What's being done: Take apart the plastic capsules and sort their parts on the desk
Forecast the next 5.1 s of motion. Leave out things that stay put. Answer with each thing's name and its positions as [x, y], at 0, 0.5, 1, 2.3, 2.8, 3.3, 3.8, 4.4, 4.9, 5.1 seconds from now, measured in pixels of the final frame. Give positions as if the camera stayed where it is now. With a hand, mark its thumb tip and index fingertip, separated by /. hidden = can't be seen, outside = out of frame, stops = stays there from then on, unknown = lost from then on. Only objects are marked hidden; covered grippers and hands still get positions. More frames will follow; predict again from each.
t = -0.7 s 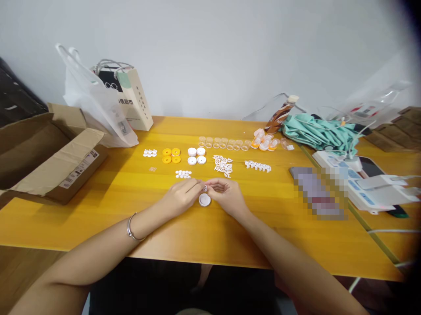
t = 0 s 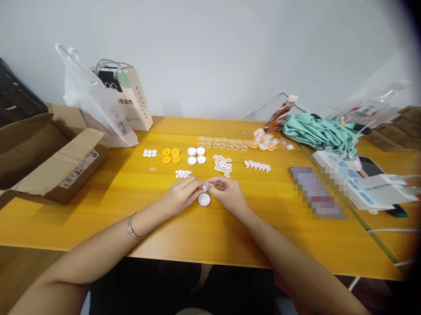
white plastic disc: [205, 199] [205, 199] [205, 199] [205, 199] [205, 199] [205, 199] [205, 196] [188, 164] [166, 158] [166, 158]
small white plastic frame: [205, 186] [202, 188] [202, 184] [247, 172] [250, 172] stops
left hand: [202, 191]/[204, 188] [201, 192]/[205, 186] [201, 189]/[203, 181] [201, 189]/[204, 180] [203, 192]/[205, 185] [206, 211]/[205, 196] [205, 203]/[204, 194] [187, 170]/[187, 162] [168, 161]/[164, 160] [169, 161]/[165, 160]
right hand: [206, 186]/[206, 184] [213, 176]/[214, 178] [225, 162]/[224, 161] [244, 167]/[245, 166] [249, 168]/[256, 169] [216, 202]/[218, 186] [206, 205]/[207, 193] stops

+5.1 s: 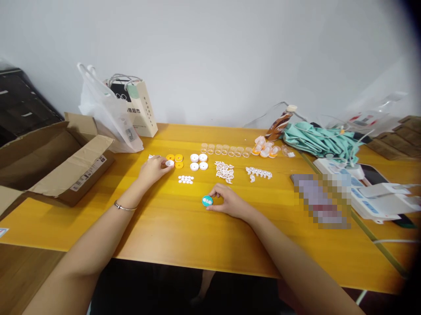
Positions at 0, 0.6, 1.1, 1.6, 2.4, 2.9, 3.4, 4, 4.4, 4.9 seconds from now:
white plastic disc: [170, 164] [170, 163] [170, 163] [170, 163] [170, 163] [188, 166] [195, 164] stops
left hand: [173, 166]/[168, 165] [174, 165]/[169, 158] [205, 203]/[208, 199] [204, 203]/[207, 200] [172, 164]/[168, 160] [188, 168]/[187, 164] [195, 167]/[195, 165] [204, 203]/[208, 200] [206, 201]/[206, 200] [200, 191]/[199, 192]

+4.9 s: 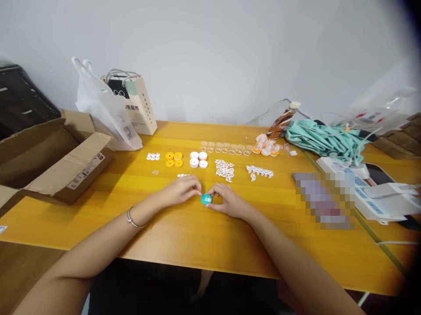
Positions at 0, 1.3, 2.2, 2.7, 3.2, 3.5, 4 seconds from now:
tiny white gear: [199, 192] [188, 174] hidden hidden hidden hidden hidden
tiny white gear: [209, 200] [209, 200] [209, 199] [210, 200] [175, 176] [178, 178] hidden
left hand: [199, 190]/[198, 191] [189, 175]/[186, 175] [209, 200]/[210, 200] [211, 201]/[210, 200] [175, 175]/[174, 175] [179, 176]/[178, 176] [190, 180]/[190, 179]

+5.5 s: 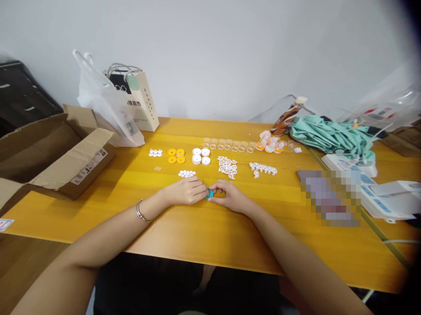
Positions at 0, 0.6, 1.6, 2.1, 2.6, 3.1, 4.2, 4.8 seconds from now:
teal plastic disc: [209, 194] [209, 194] [208, 193] [208, 193] [208, 193] [208, 194] [171, 158] [172, 158]
left hand: [204, 194]/[205, 193] [206, 193]/[207, 193] [174, 163]/[172, 164] [154, 166]/[153, 168] [155, 165]/[152, 166] [206, 199]/[208, 188] [173, 161]/[167, 158] [197, 181]/[199, 172]
right hand: [210, 199]/[210, 194] [210, 199]/[210, 193] [209, 199]/[208, 192] [210, 199]/[208, 192] [210, 199]/[208, 192] [209, 200]/[209, 191] [210, 203]/[213, 192] [229, 175]/[229, 173]

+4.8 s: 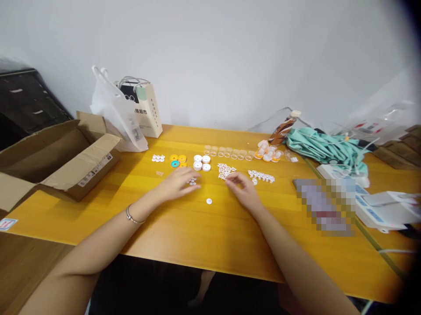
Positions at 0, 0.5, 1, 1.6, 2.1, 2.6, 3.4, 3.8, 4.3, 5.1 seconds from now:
small white wheel: [209, 201] [209, 202] [208, 205] [153, 148] [149, 160] [153, 163] stops
orange capsule base: hidden [282, 158] [278, 156] [280, 155] [212, 197] [209, 199] stops
clear capsule dome: hidden hidden [278, 153] [287, 153] [214, 189] [212, 194] stops
left hand: [198, 186]/[200, 178] [207, 204]/[212, 201] [208, 207]/[210, 206] [153, 149]/[155, 149] [149, 159]/[151, 159] [155, 163]/[153, 163] [211, 199]/[221, 190] [212, 197]/[212, 193] [209, 198]/[220, 188] [211, 202]/[220, 189]
right hand: [228, 181]/[229, 180] [277, 163]/[284, 153] [273, 155]/[277, 151] [281, 155]/[296, 150] [213, 194]/[217, 180] [208, 203]/[210, 192] [208, 204]/[208, 197] stops

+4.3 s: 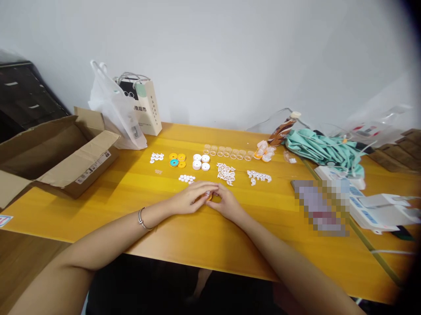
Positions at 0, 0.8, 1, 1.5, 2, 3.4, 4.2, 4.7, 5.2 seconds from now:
clear capsule dome: [209, 193] [208, 194] [207, 192] [207, 192] [207, 192] [197, 145] [201, 149] stops
left hand: [208, 197]/[220, 188] [210, 201]/[220, 189] [211, 201]/[216, 185] [210, 200]/[215, 184] [210, 200]/[215, 184] [198, 147]/[199, 140] [208, 194]/[214, 190] [209, 197]/[210, 193] [206, 194]/[208, 195]

